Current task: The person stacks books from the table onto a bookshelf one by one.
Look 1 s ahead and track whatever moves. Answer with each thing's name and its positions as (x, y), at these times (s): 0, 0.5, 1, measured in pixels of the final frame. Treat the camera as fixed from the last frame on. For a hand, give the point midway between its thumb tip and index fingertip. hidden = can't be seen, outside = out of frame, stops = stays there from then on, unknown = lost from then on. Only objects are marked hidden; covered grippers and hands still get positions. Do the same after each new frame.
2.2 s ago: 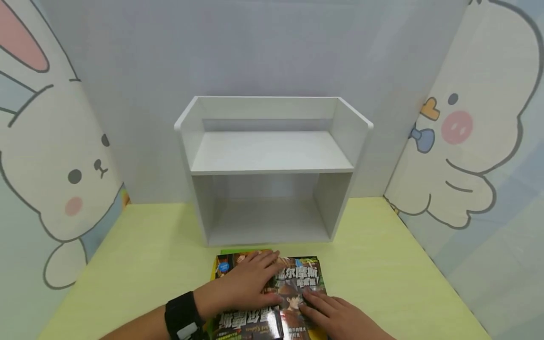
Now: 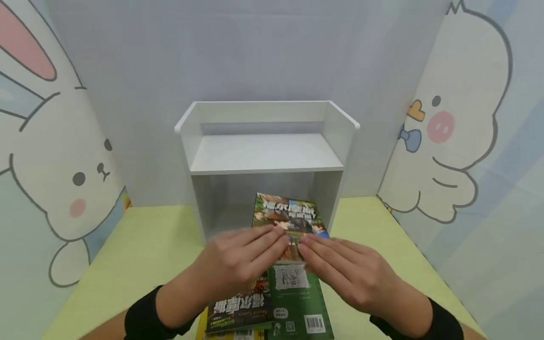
comic book with blue and green illustrated cover: (289, 227) (267, 175) (266, 159)
left hand: (288, 243) (268, 190) (266, 177)
right hand: (307, 258) (284, 197) (281, 181)

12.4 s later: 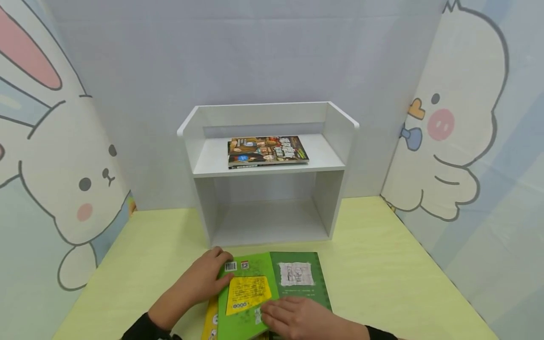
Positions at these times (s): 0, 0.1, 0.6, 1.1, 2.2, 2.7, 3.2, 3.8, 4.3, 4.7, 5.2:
light green book with yellow label: (249, 295) (249, 295) (251, 285) (254, 247) (263, 172) (268, 153) (270, 152) (275, 153) (276, 152) (274, 151) (267, 149)
left hand: (239, 268) (238, 267) (230, 248) (226, 204) (241, 152) (248, 151) (260, 157) (265, 172) (259, 170) (274, 173) (247, 163)
right hand: (268, 331) (269, 330) (277, 313) (290, 279) (290, 189) (294, 170) (297, 169) (289, 178) (292, 170) (307, 161) (293, 167)

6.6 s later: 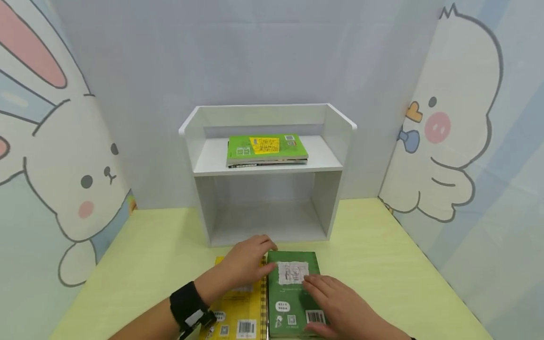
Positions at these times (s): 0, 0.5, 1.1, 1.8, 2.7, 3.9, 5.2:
dark green book with white sketch: (296, 291) (296, 291) (296, 290) (296, 286) (293, 263) (271, 239) (270, 223)
left hand: (281, 258) (287, 273) (286, 267) (283, 252) (273, 225) (244, 228) (258, 236)
right hand: (305, 302) (307, 316) (306, 322) (306, 321) (312, 299) (306, 240) (294, 233)

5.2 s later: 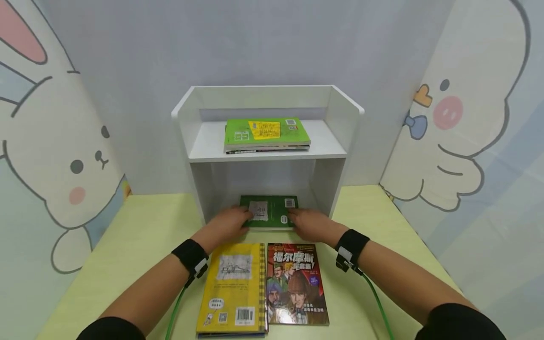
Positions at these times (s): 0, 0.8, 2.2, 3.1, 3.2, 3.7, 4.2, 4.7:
yellow book with white sketch: (235, 286) (235, 286) (235, 286) (236, 274) (236, 274) (237, 266) (243, 246) (260, 216)
left hand: (257, 224) (257, 218) (269, 310) (264, 310) (265, 311) (269, 308) (255, 287) (231, 240)
right hand: (294, 222) (292, 215) (267, 246) (253, 249) (252, 248) (259, 234) (280, 218) (298, 220)

